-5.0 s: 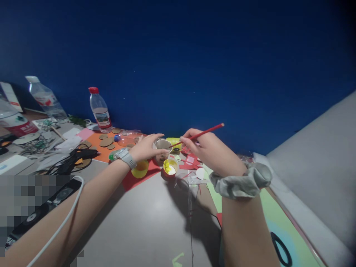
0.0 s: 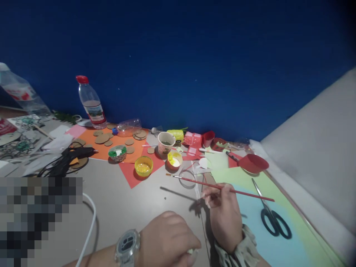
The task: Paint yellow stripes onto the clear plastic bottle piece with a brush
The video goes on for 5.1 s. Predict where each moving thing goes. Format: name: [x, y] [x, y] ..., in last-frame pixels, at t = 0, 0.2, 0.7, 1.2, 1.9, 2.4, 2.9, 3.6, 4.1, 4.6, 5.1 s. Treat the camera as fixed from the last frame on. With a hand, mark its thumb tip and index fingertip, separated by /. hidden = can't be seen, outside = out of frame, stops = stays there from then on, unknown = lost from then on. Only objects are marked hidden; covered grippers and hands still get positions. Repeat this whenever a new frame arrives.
red-handled paintbrush: [219, 188] [227, 192] [219, 193] [207, 198] [210, 205] [198, 201] [214, 204] [233, 198] [237, 197] [238, 188] [225, 148]
clear plastic bottle ring: [187, 179] [187, 179] [187, 179] [187, 179] [187, 179] [187, 179] [187, 179] [187, 179] [191, 185] [173, 208] [172, 207]
left hand: [195, 254]/[203, 249] [196, 245]/[205, 211] [206, 258]/[202, 200] [211, 266]/[209, 206] [206, 245]/[222, 226] [211, 261]/[202, 207] [202, 256]/[218, 231] [192, 208]/[197, 196] [191, 192]/[193, 192] [182, 218]/[170, 209] [176, 219]/[173, 186]
right hand: [226, 185]/[217, 190] [228, 188]/[221, 191] [222, 189]/[216, 195] [208, 193]/[207, 200] [207, 202]/[205, 201] [211, 213]/[198, 202] [219, 205]/[208, 196] [227, 190]/[218, 183] [234, 187]/[224, 179] [227, 179]/[217, 180] [210, 148]/[204, 152]

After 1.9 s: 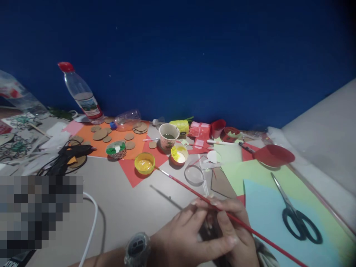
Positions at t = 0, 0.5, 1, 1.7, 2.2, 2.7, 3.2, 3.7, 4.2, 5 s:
red-handled paintbrush: [222, 212] [208, 208] [229, 211] [253, 204] [257, 201] [259, 191] [243, 142] [240, 139] [247, 136] [182, 250]
clear plastic bottle ring: [194, 174] [194, 174] [194, 174] [194, 174] [197, 183] [178, 208] [177, 208] [190, 243] [174, 234] [128, 91]
left hand: [217, 252]/[237, 234] outside/[211, 208] [213, 266]/[233, 243] [200, 212]/[205, 197] [199, 192]/[200, 192] [189, 225]/[174, 213] [181, 226]/[177, 188] outside/[194, 215] [160, 216]/[174, 208] [117, 93]/[135, 62]
right hand: [219, 209]/[217, 207] [225, 226]/[208, 209] [235, 213]/[219, 201] [245, 194]/[233, 184] [254, 189]/[240, 178] [244, 179]/[231, 180] [223, 142]/[214, 147] [218, 140]/[215, 145] [225, 139]/[219, 145] [155, 262]/[170, 258]

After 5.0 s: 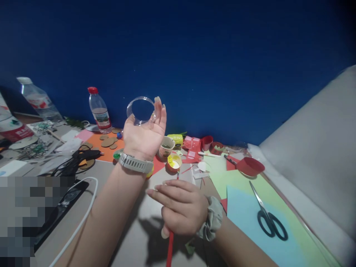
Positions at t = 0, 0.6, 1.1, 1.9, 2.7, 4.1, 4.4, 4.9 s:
red-handled paintbrush: [173, 219] [225, 155] [215, 157] [214, 157] [213, 156] stops
clear plastic bottle ring: [141, 112] [157, 173] [168, 190] [175, 202] [150, 206] [157, 195] [155, 188] [153, 190]
small yellow paint bowl: [149, 172] [149, 172] [149, 172] [149, 172] [149, 172] [152, 161] [151, 158] [151, 156]
left hand: [138, 114]/[150, 98] [144, 161]/[152, 157] [163, 174]/[165, 172] [179, 199]/[168, 180] [155, 189]/[141, 182] [162, 178]/[153, 172] [160, 172]/[151, 166] [152, 171]/[159, 171]
right hand: [155, 225]/[165, 224] [214, 154]/[202, 155] [207, 155]/[200, 158] stops

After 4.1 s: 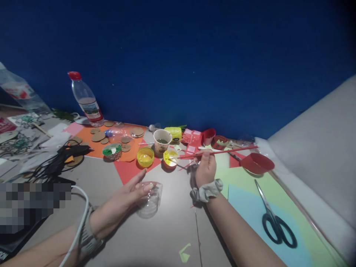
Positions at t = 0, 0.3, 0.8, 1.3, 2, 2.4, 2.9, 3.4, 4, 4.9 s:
red-handled paintbrush: [214, 153] [213, 152] [212, 152] [214, 154] [218, 155] [219, 156] [222, 157] [222, 156] [221, 155] [229, 177]
clear plastic bottle ring: [150, 196] [148, 187] [145, 190] [156, 169] [158, 171] [159, 172] [161, 173] [161, 174] [162, 174] [158, 174]
left hand: [153, 180]/[145, 170] [151, 172]/[143, 163] [141, 171]/[151, 170] [145, 157]/[152, 152] [149, 160]/[154, 156] [150, 161]/[153, 155] [153, 161]/[154, 155] [155, 162]/[155, 154] [157, 162]/[157, 155] [156, 162]/[152, 158]
right hand: [207, 150]/[197, 154] [207, 150]/[197, 154] [207, 150]/[196, 154] [210, 151]/[198, 155] [216, 151]/[203, 154] [213, 152]/[201, 156] [212, 154]/[200, 158] unknown

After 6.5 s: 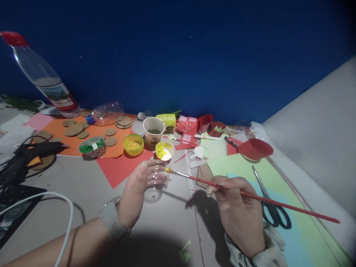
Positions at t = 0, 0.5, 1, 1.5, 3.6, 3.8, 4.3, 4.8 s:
red-handled paintbrush: [248, 195] [250, 195] [218, 174] [219, 172] [189, 235] [191, 232] stops
clear plastic bottle ring: [156, 177] [156, 177] [157, 175] [158, 184] [156, 181] stops
left hand: [145, 161]/[160, 163] [144, 160]/[161, 163] [141, 156]/[160, 160] [136, 159]/[165, 161] [135, 156]/[161, 165] stops
right hand: [230, 184]/[224, 186] [234, 183]/[227, 188] [223, 166]/[222, 173] [224, 164]/[223, 169] [201, 252]/[191, 248] [208, 265]/[193, 245] [210, 264]/[194, 246] outside/[195, 245]

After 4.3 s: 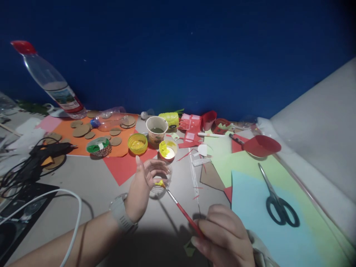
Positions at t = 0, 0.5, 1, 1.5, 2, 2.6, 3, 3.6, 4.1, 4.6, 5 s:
red-handled paintbrush: [196, 228] [197, 228] [199, 227] [210, 225] [221, 224] [203, 239] [215, 243] [226, 247] [234, 252] [250, 244] [261, 248]
left hand: [138, 155]/[164, 165] [138, 156]/[163, 166] [140, 156]/[164, 167] [138, 154]/[162, 165] [134, 154]/[160, 163] [137, 155]/[159, 154] [141, 156]/[163, 159] [151, 158]/[166, 159] stops
right hand: [213, 257]/[198, 241] [215, 263]/[199, 240] [219, 264]/[201, 239] unknown

